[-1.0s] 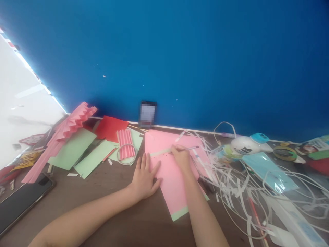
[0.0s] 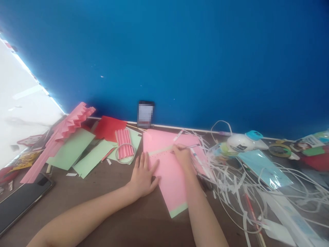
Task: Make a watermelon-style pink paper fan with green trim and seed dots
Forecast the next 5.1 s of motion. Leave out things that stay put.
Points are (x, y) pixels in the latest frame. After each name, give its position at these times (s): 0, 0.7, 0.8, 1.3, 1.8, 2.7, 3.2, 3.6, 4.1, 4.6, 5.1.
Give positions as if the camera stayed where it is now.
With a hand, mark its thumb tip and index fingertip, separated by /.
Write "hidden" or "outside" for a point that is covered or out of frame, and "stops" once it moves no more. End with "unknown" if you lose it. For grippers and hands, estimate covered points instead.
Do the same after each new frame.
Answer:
pen: (186, 148) (186, 148) (186, 148) (186, 148) (191, 155) (171, 153) (170, 153) (171, 153) (170, 156) stops
right hand: (174, 145)/(174, 151) (174, 145)/(174, 150) (175, 144)/(173, 150) (175, 145)/(174, 151) (175, 144)/(174, 152) (160, 149)/(161, 157) (160, 150)/(161, 157) (160, 150)/(161, 157) (156, 152)/(162, 156) stops

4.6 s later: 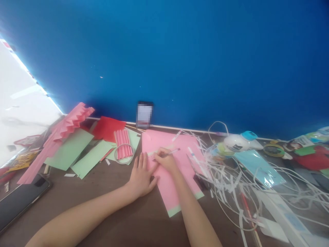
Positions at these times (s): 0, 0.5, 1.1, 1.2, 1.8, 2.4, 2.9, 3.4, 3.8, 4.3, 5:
pen: (167, 155) (167, 155) (167, 155) (167, 155) (167, 154) (167, 155) (186, 152) (172, 153) stops
right hand: (155, 152)/(160, 157) (155, 152)/(160, 157) (155, 152)/(160, 157) (155, 152)/(160, 157) (155, 151)/(160, 157) (155, 152)/(160, 157) (184, 141)/(174, 146) (159, 149)/(164, 156) stops

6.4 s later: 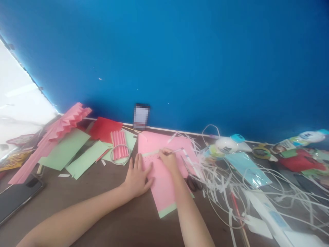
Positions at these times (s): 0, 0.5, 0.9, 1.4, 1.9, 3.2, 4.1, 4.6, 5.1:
pen: (172, 152) (171, 152) (171, 153) (171, 153) (173, 153) (172, 152) (178, 153) (176, 152) (181, 154)
right hand: (160, 149)/(165, 156) (160, 149)/(165, 156) (160, 149)/(165, 156) (162, 149)/(166, 156) (161, 149)/(165, 157) (160, 149)/(164, 157) (167, 149)/(168, 156) (166, 149)/(166, 156) unknown

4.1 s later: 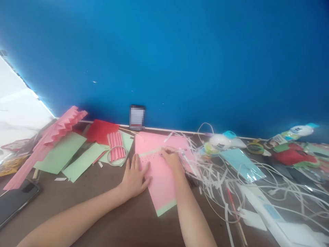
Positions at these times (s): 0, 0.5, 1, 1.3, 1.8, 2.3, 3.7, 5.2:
pink paper with green trim: (162, 180) (162, 180) (165, 180) (163, 180) (160, 189) (157, 187) (155, 184) (155, 184)
pen: (174, 152) (173, 151) (177, 152) (180, 153) (179, 167) (176, 159) (172, 161) (174, 159)

